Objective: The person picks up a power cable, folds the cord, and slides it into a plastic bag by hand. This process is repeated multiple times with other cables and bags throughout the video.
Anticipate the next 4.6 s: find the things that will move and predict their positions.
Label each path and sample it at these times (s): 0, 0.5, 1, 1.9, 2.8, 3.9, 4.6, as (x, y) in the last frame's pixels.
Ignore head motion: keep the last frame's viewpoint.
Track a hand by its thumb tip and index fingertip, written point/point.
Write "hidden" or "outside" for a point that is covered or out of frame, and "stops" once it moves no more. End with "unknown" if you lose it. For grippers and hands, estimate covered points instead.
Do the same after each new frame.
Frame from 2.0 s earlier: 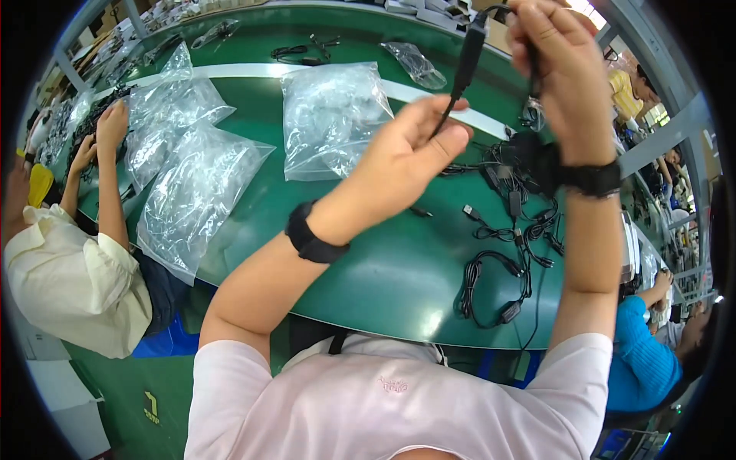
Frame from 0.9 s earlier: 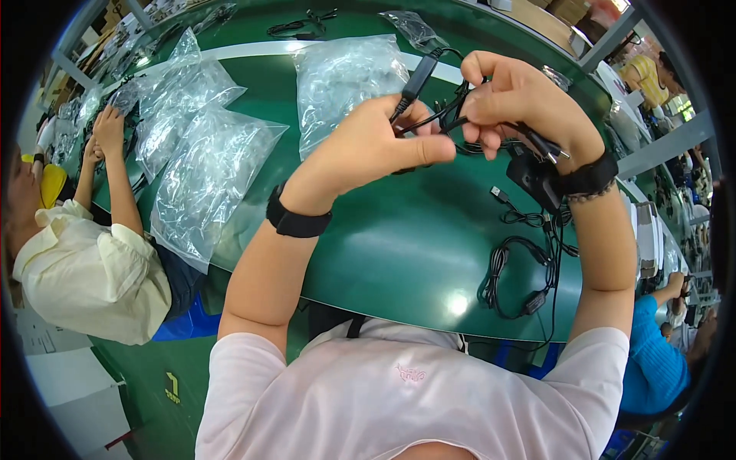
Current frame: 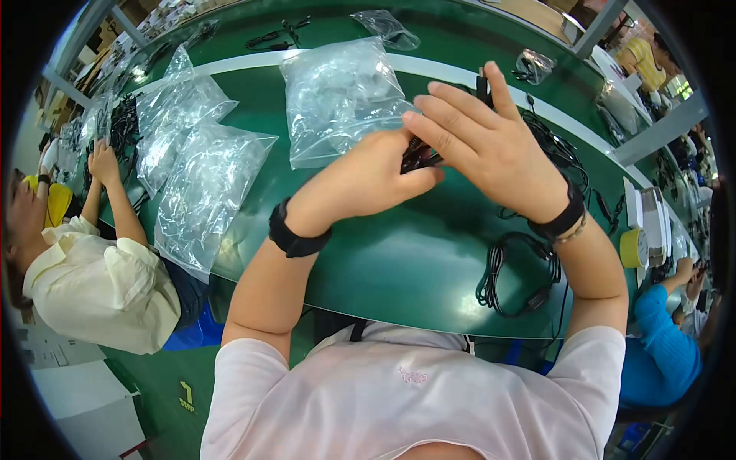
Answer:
black USB power cable: (428, 149) (420, 163) (438, 184) (457, 133) (461, 138) (496, 120) (493, 121)
small clear plastic bag: hidden hidden hidden (387, 126) (397, 140) hidden (432, 59)
left hand: (441, 172)/(425, 159) (434, 182)/(416, 192) (435, 208)/(416, 202) (384, 151)/(366, 152) (392, 127)/(390, 141) (424, 137)/(412, 134) (442, 145)/(436, 141)
right hand: (448, 150)/(412, 116) (461, 177)/(433, 144) (456, 209)/(436, 163) (508, 140)/(490, 112) (516, 149)/(498, 119) (521, 141)/(515, 97) (519, 129)/(500, 139)

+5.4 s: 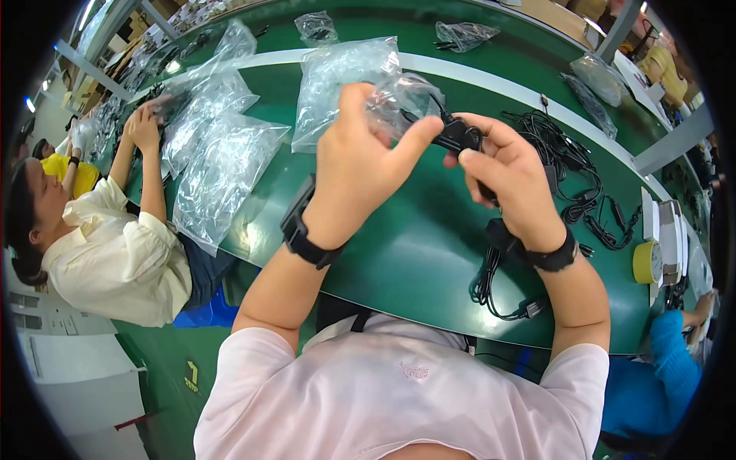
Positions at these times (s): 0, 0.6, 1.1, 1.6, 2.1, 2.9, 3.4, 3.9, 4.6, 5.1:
black USB power cable: (443, 127) (459, 124) (433, 115) (401, 129) (447, 119) (428, 116) (445, 127) (425, 130) (477, 145) (427, 194)
small clear plastic bag: (403, 103) (417, 100) (405, 97) (393, 120) (430, 101) (398, 102) (418, 102) (415, 121) (450, 125) (436, 189)
left hand: (423, 118)/(385, 105) (390, 119)/(375, 111) (368, 120)/(356, 108) (425, 156)/(422, 155) (454, 173)/(430, 153) (457, 144)/(448, 137) (445, 160)/(432, 127) (435, 168)/(435, 155) (462, 159)/(452, 120) (457, 190)/(459, 132)
right hand: (468, 152)/(452, 120) (504, 134)/(476, 130) (477, 139)/(469, 109) (452, 163)/(440, 127) (478, 144)/(466, 109) (480, 147)/(480, 112) (475, 156)/(463, 116) (452, 163)/(448, 132) (487, 155)/(470, 106) (607, 111)/(598, 85)

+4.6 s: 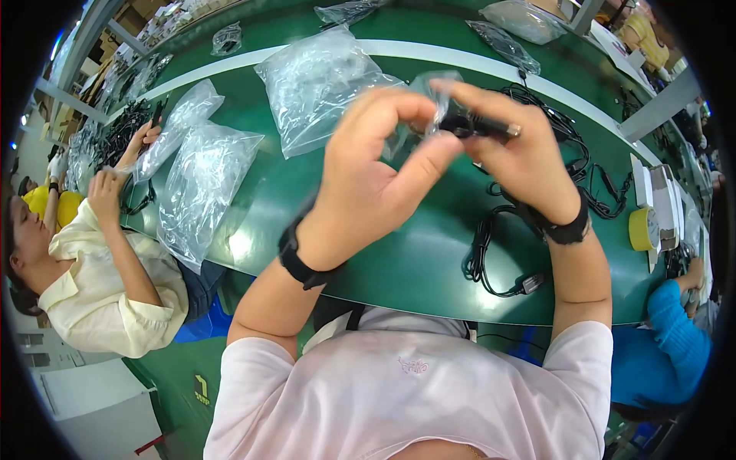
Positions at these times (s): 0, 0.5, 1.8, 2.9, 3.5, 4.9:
black USB power cable: (454, 123) (408, 179) (470, 9) (344, 7) stops
small clear plastic bag: (423, 106) (417, 174) (469, 4) (345, 6) stops
left hand: (438, 139)/(424, 99) (438, 173)/(434, 112) (318, 91)/(315, 88) (283, 103)/(276, 90) (294, 104)/(287, 92) (437, 115)/(442, 123)
right hand: (466, 133)/(442, 83) (591, 76)/(578, 49) outside outside (673, 98)/(660, 62) (508, 79)/(501, 47)

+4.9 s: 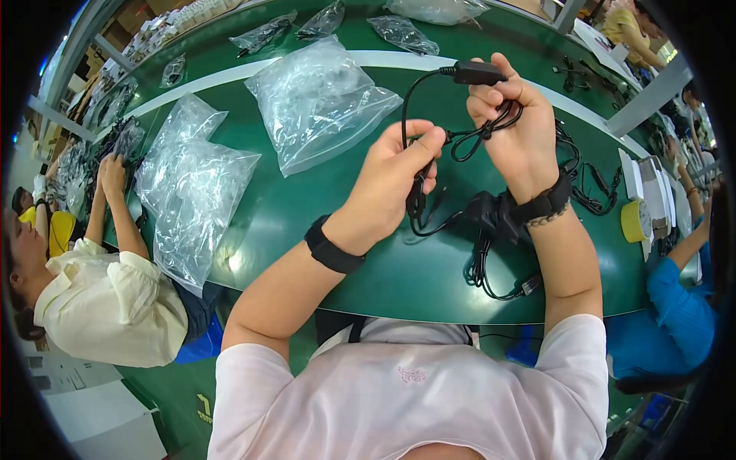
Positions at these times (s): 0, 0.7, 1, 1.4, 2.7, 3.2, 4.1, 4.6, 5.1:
black USB power cable: (454, 121) (351, 133) (352, 134) (336, 145) (329, 156) (339, 141) (448, 66) (433, 73) (378, 116)
large clear bag of small bags: (320, 103) (320, 103) (320, 103) (320, 103) (320, 103) (320, 103) (304, 95) (327, 121) (317, 169)
left hand: (433, 126)/(437, 133) (298, 96)/(333, 88) (292, 98)/(311, 96) (273, 103)/(288, 103) (263, 87)/(302, 121) (320, 90)/(334, 128) (380, 151)/(377, 124) (330, 142)/(319, 128) (337, 218)/(331, 212)
right hand: (500, 87)/(492, 56) (399, 159)/(385, 134) (402, 168)/(390, 153) (384, 184)/(369, 123) (363, 237)/(358, 126) (376, 189)/(370, 209) (482, 67)/(448, 64) (462, 81)/(430, 83) (400, 120)/(388, 130)

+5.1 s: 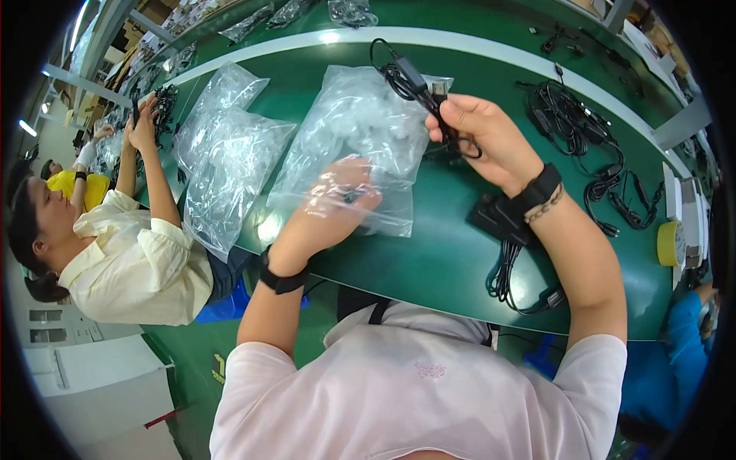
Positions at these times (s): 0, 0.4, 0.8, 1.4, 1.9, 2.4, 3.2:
black USB power cable: (423, 95) (369, 87) (369, 95) (499, 50) (428, 105) (440, 89) (470, 118)
small clear plastic bag: hidden hidden (296, 260) (363, 45) (299, 70) (401, 74) (459, 86)
left hand: (372, 195)/(367, 188) (384, 170)/(382, 166) (264, 229)/(258, 242) (339, 52)/(344, 29) (370, 82)/(366, 55) (411, 101)/(384, 57) (433, 120)/(420, 90)
right hand: (445, 101)/(432, 110) (392, 89)/(375, 93) (391, 93)/(385, 100) (565, 87)/(525, 87) (475, 127)/(461, 104) (477, 104)/(463, 90) (489, 125)/(452, 82)

